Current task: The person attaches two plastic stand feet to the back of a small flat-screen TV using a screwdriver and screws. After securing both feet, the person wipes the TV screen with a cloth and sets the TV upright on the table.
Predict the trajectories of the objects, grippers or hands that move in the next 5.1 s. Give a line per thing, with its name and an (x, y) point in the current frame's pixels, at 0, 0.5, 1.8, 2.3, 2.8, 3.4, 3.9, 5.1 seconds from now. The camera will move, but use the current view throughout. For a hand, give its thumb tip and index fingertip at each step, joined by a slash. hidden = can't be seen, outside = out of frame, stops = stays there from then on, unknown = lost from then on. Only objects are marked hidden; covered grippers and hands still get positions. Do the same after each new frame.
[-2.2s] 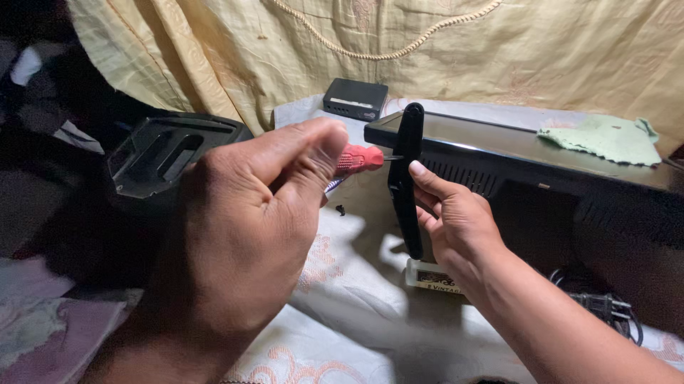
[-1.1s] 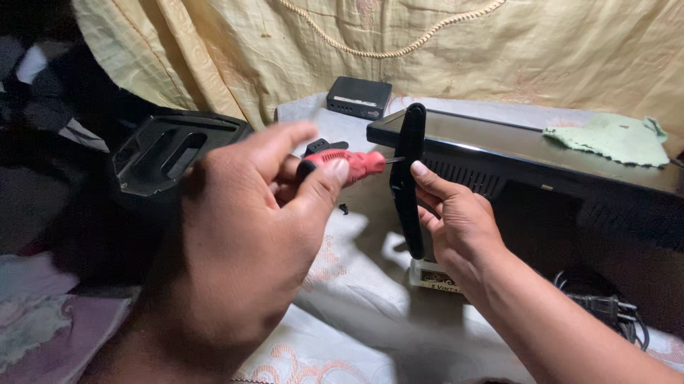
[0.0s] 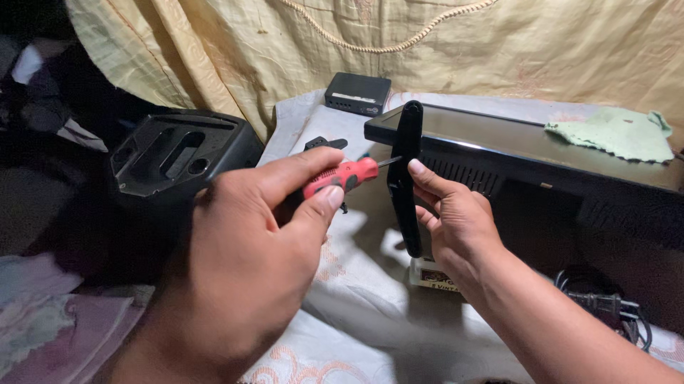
red-handled screwdriver: (348, 175) (344, 188) (365, 202) (359, 209) (295, 203) (289, 217) (298, 217) hidden
left hand: (337, 193)/(342, 158) (354, 192)/(348, 205) (366, 226)/(355, 217) (362, 232)/(344, 227) (294, 214)/(295, 201) (288, 233)/(279, 232) (296, 235)/(289, 220) (346, 218)/(337, 218)
right hand: (415, 167)/(410, 172) (416, 167)/(412, 173) (413, 174)/(412, 186) (412, 177)/(411, 186) (411, 176)/(408, 185) (449, 163)/(425, 175) (442, 175)/(423, 189) (430, 199)/(417, 210)

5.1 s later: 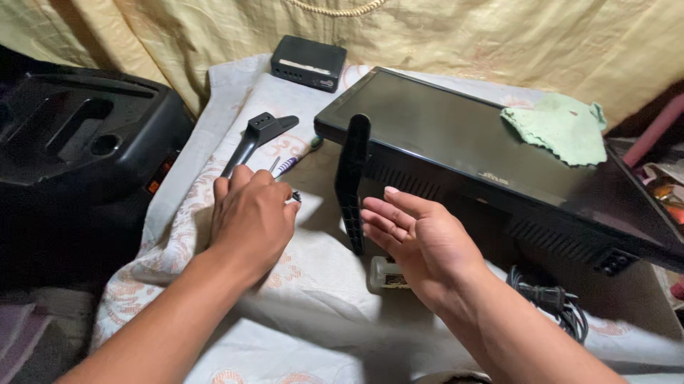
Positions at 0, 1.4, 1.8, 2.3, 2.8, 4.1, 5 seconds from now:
red-handled screwdriver: hidden (238, 215) (238, 215) (248, 206) (239, 214) (303, 264) (282, 257)
small black screw: (296, 196) (340, 219) (346, 216) (355, 218) (360, 199) (378, 183) (335, 187)
left hand: (298, 207)/(288, 207) (333, 223)/(333, 234) (341, 224)/(339, 222) (262, 238)/(246, 205) (239, 231)/(223, 260) (305, 284)/(299, 299) (290, 268)/(282, 296)
right hand: (392, 189)/(376, 198) (351, 211)/(342, 215) (355, 215)/(346, 222) (362, 207)/(354, 218) (371, 194)/(363, 199) (387, 176)/(372, 178) (347, 203)/(330, 209)

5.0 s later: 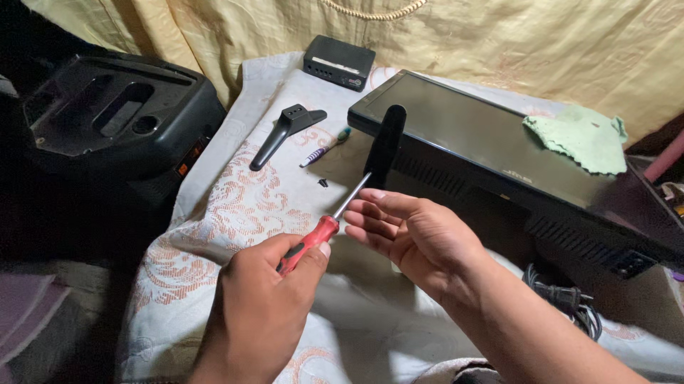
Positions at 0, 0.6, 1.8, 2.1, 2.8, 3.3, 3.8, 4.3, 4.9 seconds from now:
left hand: (324, 246)/(312, 273) (327, 242)/(313, 262) (328, 243)/(315, 244) (333, 238)/(305, 217) (315, 272)/(317, 249) (274, 257)/(306, 279) (319, 287)/(304, 241) (272, 249)/(308, 260) (322, 290)/(312, 231)
right hand: (377, 192)/(359, 197) (370, 203)/(359, 214) (341, 201)/(336, 222) (341, 207)/(333, 221) (338, 199)/(337, 232) (345, 208)/(332, 215) (339, 198)/(336, 231) (347, 205)/(331, 208) (336, 198)/(340, 222)

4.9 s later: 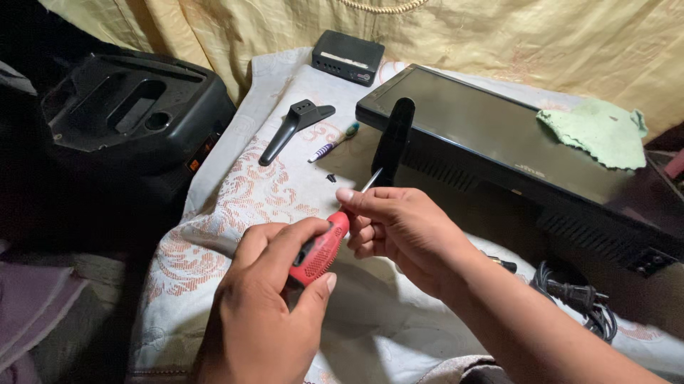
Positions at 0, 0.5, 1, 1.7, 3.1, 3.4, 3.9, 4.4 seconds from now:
red-handled screwdriver: (330, 235) (331, 227) (330, 228) (332, 228) (341, 233) (344, 226) (338, 217) (331, 216)
left hand: (330, 282)/(320, 223) (293, 241)/(317, 242) (334, 271)/(327, 215) (325, 264)/(323, 232) (326, 239)/(342, 246) (330, 227)/(343, 255) (338, 244)/(324, 242) (333, 247)/(307, 216)
right hand: (343, 190)/(348, 214) (357, 197)/(337, 200) (348, 180)/(348, 206) (359, 186)/(340, 204) (347, 192)/(358, 218) (358, 188)/(364, 213) (378, 196)/(380, 213) (384, 194)/(390, 211)

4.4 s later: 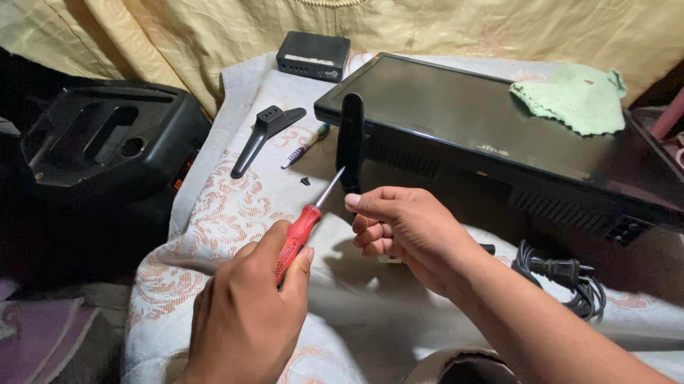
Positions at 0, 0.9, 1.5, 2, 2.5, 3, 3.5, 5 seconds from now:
red-handled screwdriver: (302, 226) (273, 236) (312, 203) (316, 211) stops
black plastic TV stand foot: (264, 128) (264, 128) (264, 128) (268, 124) (250, 114) (324, 147) (404, 186) (466, 205)
left hand: (306, 257)/(280, 229) (274, 260)/(264, 244) (316, 214)/(303, 221) (268, 149)/(254, 137) (246, 147)/(234, 155) (307, 195)/(317, 202) (303, 183)/(312, 188) (442, 174)/(426, 178)
right hand: (352, 198)/(360, 215) (416, 182)/(410, 195) (415, 183)/(412, 199) (404, 188)/(402, 204) (398, 190)/(398, 205) (389, 172)/(373, 168) (431, 158)/(400, 157) (500, 170)/(441, 189)

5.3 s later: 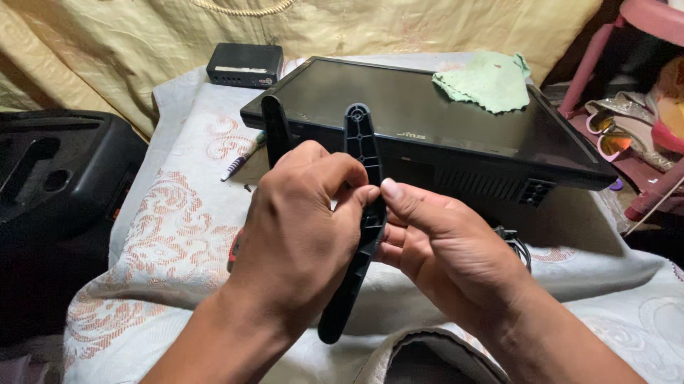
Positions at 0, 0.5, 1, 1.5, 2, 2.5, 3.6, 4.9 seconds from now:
black plastic TV stand foot: (369, 213) (368, 219) (368, 221) (365, 226) (362, 229) (369, 229) (371, 225) (335, 187)
left hand: (370, 189)/(358, 192) (362, 194)/(352, 205) (362, 199)/(355, 208) (361, 207)/(349, 223) (353, 204)/(336, 211) (361, 203)/(359, 207) (365, 211)/(379, 218) (333, 183)/(335, 185)
right hand: (392, 185)/(364, 196) (384, 193)/(352, 200) (382, 195)/(354, 204) (378, 200)/(353, 215) (375, 203)/(350, 214) (385, 203)/(360, 212) (396, 201)/(374, 209) (646, 150)/(646, 165)

